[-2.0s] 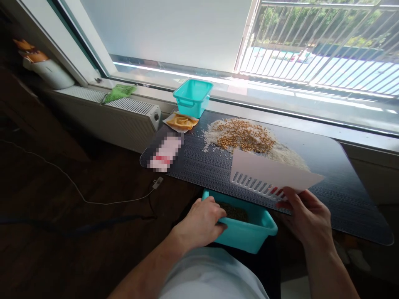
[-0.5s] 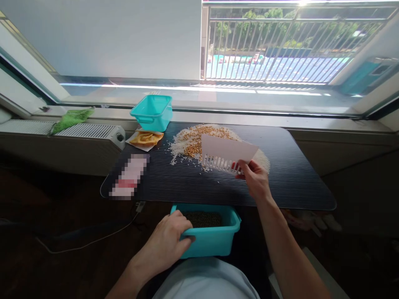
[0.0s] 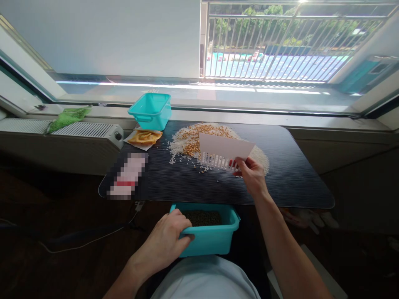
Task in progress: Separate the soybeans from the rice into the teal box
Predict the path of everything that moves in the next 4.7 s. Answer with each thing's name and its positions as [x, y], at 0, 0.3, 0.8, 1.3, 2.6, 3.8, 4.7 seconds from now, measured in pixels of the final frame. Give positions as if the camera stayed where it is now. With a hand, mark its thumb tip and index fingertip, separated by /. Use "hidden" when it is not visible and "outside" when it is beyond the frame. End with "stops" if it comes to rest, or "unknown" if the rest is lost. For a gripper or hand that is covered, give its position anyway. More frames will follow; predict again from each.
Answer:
left hand: [186, 234]/[186, 243] [183, 233]/[185, 240] [173, 232]/[175, 241] [172, 232]/[175, 240] [137, 232]/[139, 239] [179, 240]/[181, 248] [179, 235]/[180, 244]
right hand: [235, 157]/[233, 158] [220, 155]/[218, 158] [227, 168]/[225, 168] [235, 168]/[234, 168] [171, 164]/[171, 166] [239, 161]/[237, 163] [230, 157]/[228, 161]

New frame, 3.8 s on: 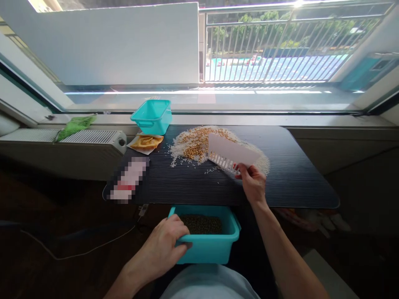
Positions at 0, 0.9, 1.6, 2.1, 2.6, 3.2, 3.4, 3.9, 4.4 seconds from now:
left hand: [180, 243]/[182, 251] [180, 238]/[182, 246] [178, 237]/[181, 244] [179, 235]/[179, 244] [171, 236]/[173, 244] [162, 234]/[166, 240] [167, 234]/[168, 242] [187, 238]/[187, 246] [188, 238]/[187, 247]
right hand: [239, 162]/[237, 165] [229, 158]/[227, 162] [227, 158]/[225, 161] [226, 164]/[224, 166] [212, 177]/[211, 180] [199, 169]/[199, 172] [214, 179]/[213, 180] [245, 150]/[245, 153] [239, 157]/[237, 159]

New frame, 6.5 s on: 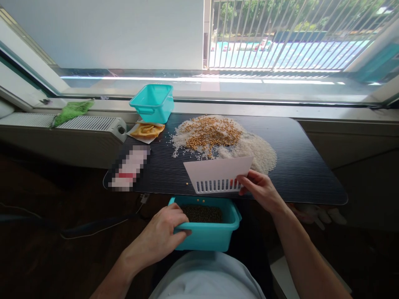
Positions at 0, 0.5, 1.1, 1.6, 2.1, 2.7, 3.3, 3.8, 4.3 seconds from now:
left hand: [181, 230]/[183, 237] [172, 230]/[174, 237] [184, 230]/[187, 237] [186, 229]/[188, 237] [185, 229]/[187, 237] [185, 229]/[188, 237] [190, 228]/[191, 235] [193, 227]/[195, 234] [198, 227]/[197, 235]
right hand: [236, 175]/[233, 177] [227, 169]/[225, 171] [250, 158]/[248, 158] [249, 160]/[247, 160] [240, 162]/[238, 162] [241, 189]/[239, 192] [239, 182]/[238, 181] [251, 164]/[251, 173] [264, 165]/[264, 172]

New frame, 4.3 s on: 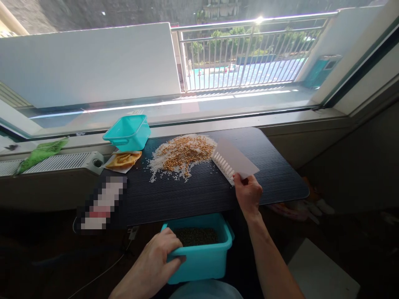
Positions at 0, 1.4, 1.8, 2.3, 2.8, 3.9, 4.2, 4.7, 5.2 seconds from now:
left hand: [179, 253]/[179, 262] [182, 254]/[183, 262] [186, 254]/[187, 261] [188, 252]/[188, 260] [191, 251]/[191, 259] [173, 252]/[175, 259] [174, 253]/[178, 257] [174, 253]/[177, 258] [172, 255]/[175, 260]
right hand: [236, 173]/[238, 180] [238, 162]/[240, 169] [245, 159]/[245, 164] [246, 184]/[245, 186] [249, 162]/[248, 167] [217, 168]/[219, 169] [218, 169]/[220, 171] [219, 171]/[221, 172] [210, 184]/[213, 185]

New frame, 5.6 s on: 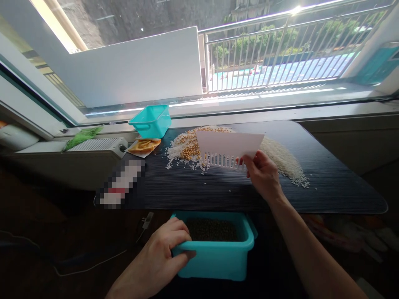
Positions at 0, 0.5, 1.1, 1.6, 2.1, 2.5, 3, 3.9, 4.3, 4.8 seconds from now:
left hand: [185, 248]/[188, 255] [186, 247]/[188, 256] [185, 249]/[187, 257] [165, 253]/[168, 261] [132, 261]/[138, 266] [160, 260]/[161, 268] [163, 262]/[165, 269] [165, 259]/[164, 271] [163, 258]/[163, 270] [144, 262]/[146, 273]
right hand: [242, 154]/[242, 158] [239, 154]/[238, 158] [239, 158]/[237, 157] [225, 175]/[225, 177] [189, 179]/[191, 182] [247, 148]/[248, 151] [238, 152]/[237, 154] [236, 157]/[236, 158] [222, 172]/[223, 173] [203, 179]/[207, 181]

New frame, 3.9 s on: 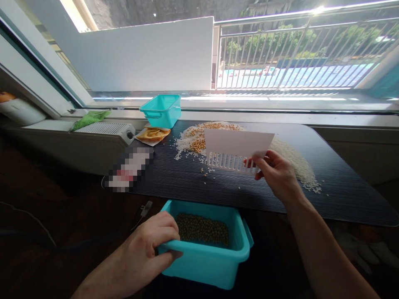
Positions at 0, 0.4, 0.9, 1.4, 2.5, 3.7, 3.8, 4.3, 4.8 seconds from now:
left hand: [172, 247]/[171, 258] [170, 246]/[170, 257] [151, 247]/[153, 258] [177, 255]/[183, 262] [192, 257]/[197, 267] [169, 253]/[171, 264] [164, 254]/[168, 263] [151, 248]/[156, 256] [146, 247]/[152, 255]
right hand: [250, 155]/[250, 156] [235, 168]/[235, 170] [216, 173]/[218, 176] [289, 146]/[291, 148] [291, 159]/[291, 163] [251, 151]/[252, 154] [241, 143]/[242, 146] [226, 142]/[228, 143] [228, 147]/[230, 150]

